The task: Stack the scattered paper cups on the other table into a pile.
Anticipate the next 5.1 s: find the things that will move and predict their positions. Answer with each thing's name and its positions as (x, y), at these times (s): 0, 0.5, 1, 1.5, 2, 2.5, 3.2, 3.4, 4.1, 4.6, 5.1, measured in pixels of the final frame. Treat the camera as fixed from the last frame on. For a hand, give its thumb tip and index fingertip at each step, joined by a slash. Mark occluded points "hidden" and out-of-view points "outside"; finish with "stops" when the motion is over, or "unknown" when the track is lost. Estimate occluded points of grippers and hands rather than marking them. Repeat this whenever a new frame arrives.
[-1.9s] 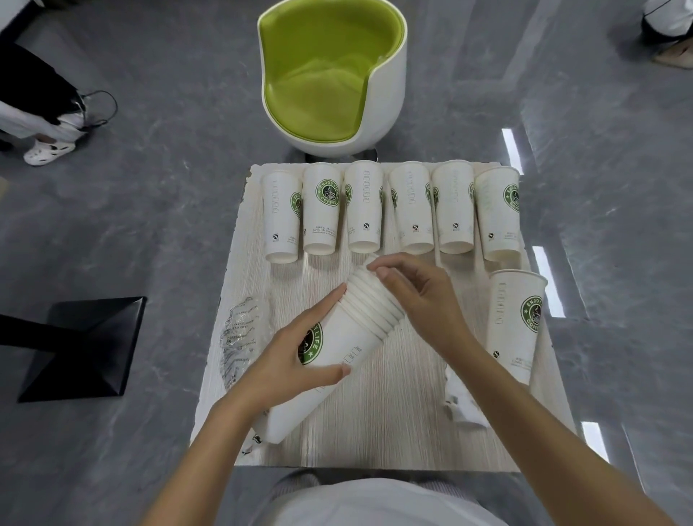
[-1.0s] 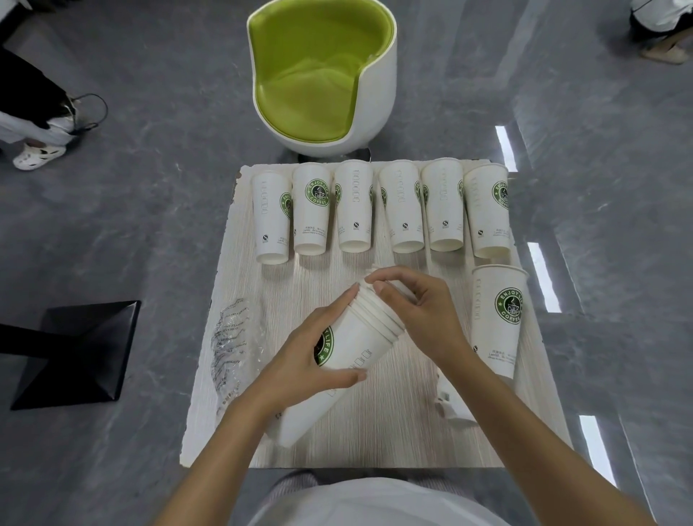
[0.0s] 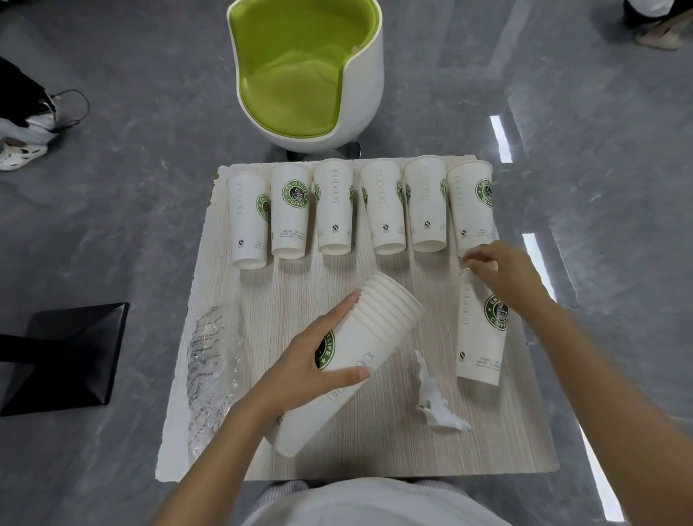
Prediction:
stack of white paper cups: (344, 363) (342, 361) (319, 358) (300, 373) (301, 374) (296, 375) (256, 351) (236, 333) (185, 279) (177, 274) (170, 279)
white paper cup with green logo: (483, 323) (481, 324) (451, 280) (408, 259) (360, 288) (331, 299) hidden hidden hidden hidden hidden
white paper cup with green logo: (249, 219) (249, 219) (249, 219) (249, 219) (249, 219) (249, 219) (249, 219) (249, 219) (249, 219) (252, 205) (249, 205)
left hand: (368, 372)/(357, 293) (364, 367)/(352, 290) (338, 368)/(330, 287) (323, 382)/(318, 299) (325, 384)/(315, 297) (322, 381)/(312, 298) (278, 356)/(258, 276) (258, 337)/(238, 262) (200, 282)/(177, 221) (193, 277)/(172, 222) (187, 283)/(163, 226)
right hand: (472, 261)/(464, 260) (465, 269)/(455, 272) (483, 221)/(470, 220) (457, 206)/(443, 198) (378, 256)/(365, 254) (354, 278)/(334, 277) (318, 234)/(305, 229) (315, 215)/(304, 216) (256, 175)/(250, 182) (229, 180)/(227, 185) (226, 175)/(218, 181)

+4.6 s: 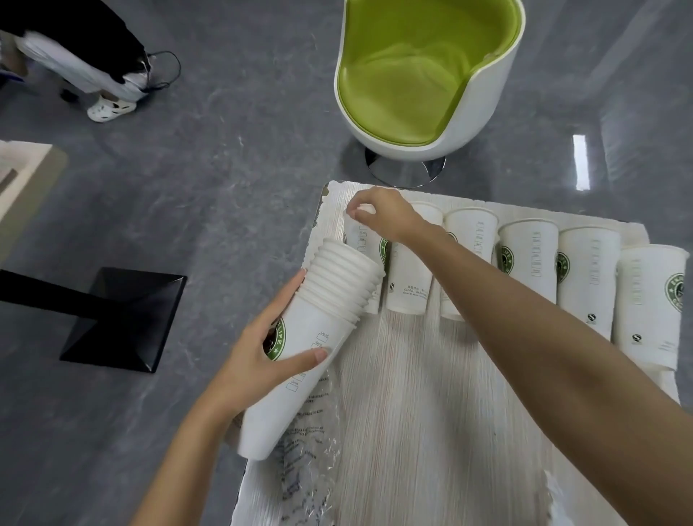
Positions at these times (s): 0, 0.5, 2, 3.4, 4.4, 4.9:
stack of white paper cups: (307, 345) (299, 350) (338, 420) (359, 418) (340, 347) (331, 346)
white paper cup with green logo: (364, 236) (364, 239) (398, 289) (407, 294) hidden hidden
left hand: (326, 354)/(308, 273) (318, 359)/(297, 277) (366, 439)/(346, 332) (398, 428)/(373, 315) (371, 350)/(350, 257) (356, 348)/(340, 259)
right hand: (354, 212)/(349, 215) (355, 206)/(344, 212) (404, 298)/(386, 294) (422, 289)/(405, 289) (413, 199)/(406, 204) (404, 206)/(399, 208)

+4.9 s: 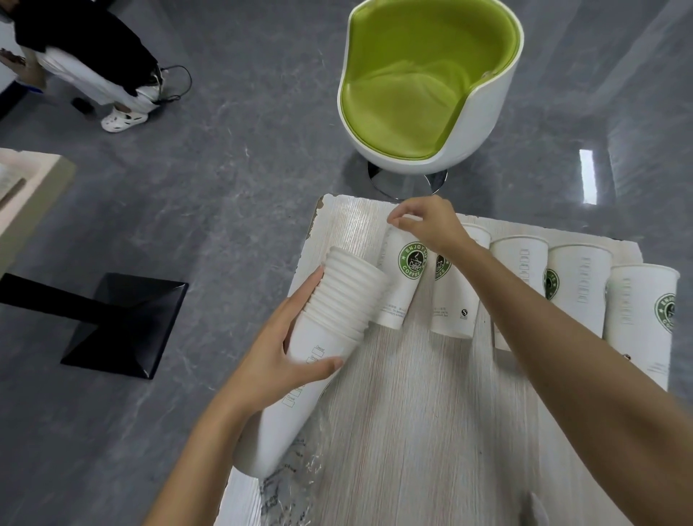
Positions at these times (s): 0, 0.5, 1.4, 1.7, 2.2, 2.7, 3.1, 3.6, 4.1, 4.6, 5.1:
stack of white paper cups: (311, 359) (313, 382) (336, 431) (335, 445) (340, 448) (356, 442) (366, 411) (366, 386) (363, 363) (353, 369) (349, 394)
white paper cup with green logo: (401, 274) (447, 233) (423, 320) (414, 342) (420, 350) (434, 346) hidden hidden hidden hidden hidden
white paper cup with green logo: (458, 287) (458, 287) (458, 287) (458, 287) (458, 287) (458, 287) (458, 287) (458, 287) (464, 281) (461, 289) (503, 294)
left hand: (337, 362)/(322, 273) (342, 387)/(329, 290) (364, 440)/(364, 329) (369, 449)/(368, 338) (374, 452)/(374, 340) (397, 456)/(388, 334) (397, 419)/(387, 311) (391, 394)/(381, 297) (389, 374)/(377, 282) (379, 379)/(366, 284) (375, 406)/(367, 305)
right hand: (393, 221)/(388, 223) (490, 178)/(482, 169) (427, 297)/(414, 296) (416, 322)/(397, 319) (420, 332)/(399, 329) (433, 321)/(413, 316) (451, 288)/(439, 270) (469, 235)/(458, 234) (445, 220)/(437, 223) (440, 234)/(432, 236) (512, 232)/(502, 225)

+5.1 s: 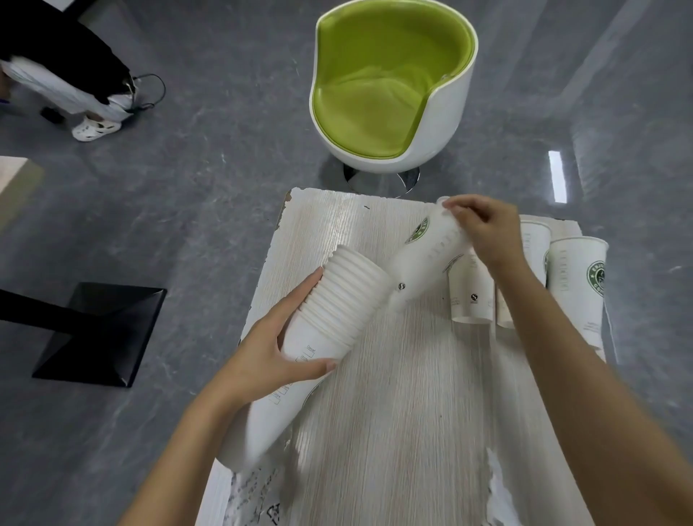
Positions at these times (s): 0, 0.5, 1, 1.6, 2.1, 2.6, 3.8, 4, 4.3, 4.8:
stack of white paper cups: (306, 355) (313, 394) (320, 417) (329, 418) (369, 398) (382, 371) (380, 339) (377, 342) (370, 347) (369, 373)
white paper cup with green logo: (430, 249) (453, 298) (422, 430) (437, 439) (509, 384) hidden hidden hidden hidden hidden
white paper cup with green logo: (472, 284) (472, 284) (472, 284) (472, 284) (472, 284) (472, 284) (474, 273) (476, 276) (478, 276) (524, 248)
left hand: (331, 366)/(321, 274) (340, 412)/(336, 309) (346, 435)/(344, 327) (358, 434)/(361, 329) (402, 416)/(395, 307) (408, 383)/(399, 290) (404, 351)/(392, 269) (401, 354)/(389, 271) (396, 359)/(387, 273) (393, 388)/(390, 295)
right hand: (454, 208)/(444, 202) (491, 207)/(481, 201) (421, 287)/(407, 284) (402, 322)/(388, 318) (434, 300)/(421, 299) (470, 252)/(460, 252) (452, 228)/(446, 232) (454, 228)/(448, 231) (473, 220)/(464, 222) (571, 192)/(560, 183)

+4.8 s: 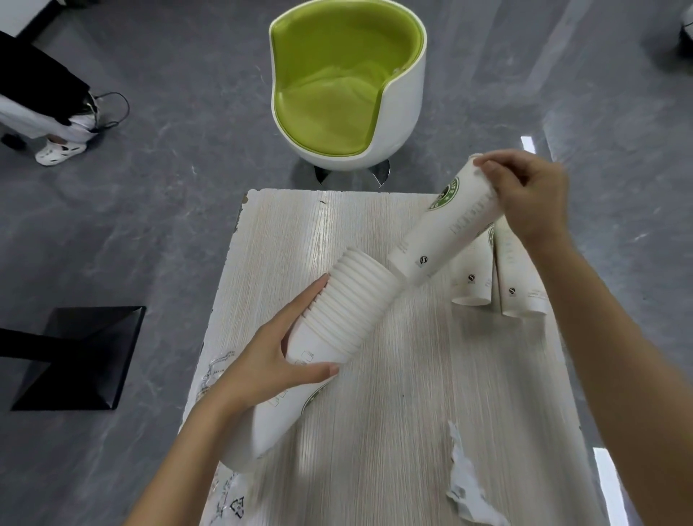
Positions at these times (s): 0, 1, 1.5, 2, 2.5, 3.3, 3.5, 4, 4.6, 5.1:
stack of white paper cups: (312, 356) (308, 396) (312, 396) (336, 383) (361, 351) (372, 318) (375, 316) (373, 316) (357, 324) (353, 350)
white paper cup with green logo: (449, 221) (383, 326) (381, 333) (408, 315) hidden hidden hidden hidden hidden hidden
white paper cup with green logo: (473, 269) (473, 269) (473, 269) (473, 269) (473, 269) (473, 269) (473, 269) (475, 246) (481, 229) (483, 216)
left hand: (337, 369)/(327, 279) (336, 409)/(333, 308) (337, 411)/(337, 313) (371, 398)/(353, 295) (390, 363)/(374, 275) (394, 318)/(383, 248) (398, 314)/(386, 248) (397, 315)/(386, 249) (382, 325)/(375, 252) (374, 353)/(377, 275)
right hand: (489, 164)/(478, 157) (389, 279)/(373, 275) (382, 295)/(365, 284) (401, 278)/(385, 269) (450, 233)/(435, 228) (478, 193)/(466, 191) (476, 184)/(465, 185) (454, 204)/(446, 206) (504, 185)/(489, 181) (529, 178)/(512, 169)

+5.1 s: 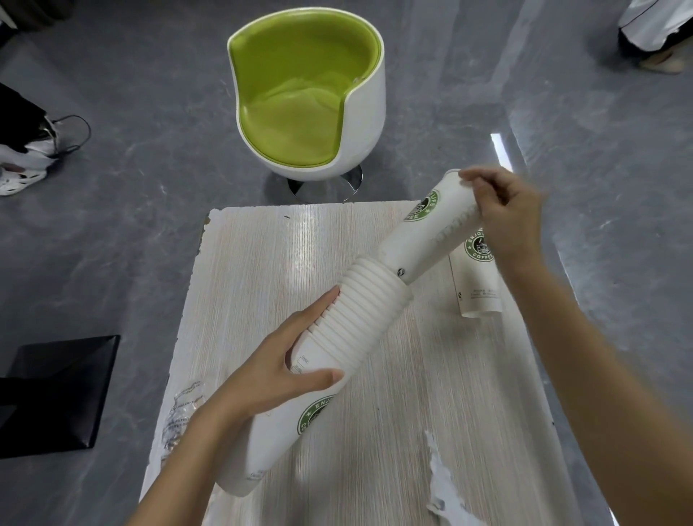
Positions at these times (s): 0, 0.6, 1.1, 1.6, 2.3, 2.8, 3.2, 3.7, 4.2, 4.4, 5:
stack of white paper cups: (315, 373) (313, 390) (317, 402) (332, 399) (361, 364) (361, 332) (356, 328) (342, 339) (317, 378) (313, 385) (304, 393)
white paper cup with green logo: (430, 228) (388, 286) (390, 303) (402, 302) hidden hidden hidden hidden hidden hidden hidden
white paper cup with green logo: (475, 271) (475, 271) (475, 271) (475, 271) (475, 271) (475, 271) (477, 263) (481, 252) (444, 223) (417, 243) (365, 285)
left hand: (337, 374)/(335, 292) (340, 390)/(336, 306) (346, 403)/(345, 314) (368, 402)/(358, 311) (392, 368)/(381, 286) (390, 338)/(379, 263) (382, 332)/(367, 260) (372, 341)/(354, 267) (342, 381)/(335, 297) (339, 389)/(333, 302) (333, 400)/(319, 310)
right hand: (477, 185)/(460, 177) (388, 271)/(374, 268) (387, 290)/(374, 279) (398, 288)/(385, 284) (453, 245)/(445, 243) (465, 207)/(461, 208) (455, 223)/(450, 224) (483, 196)/(474, 192) (495, 161)/(488, 153) (451, 192)/(443, 185) (370, 265)/(356, 257)

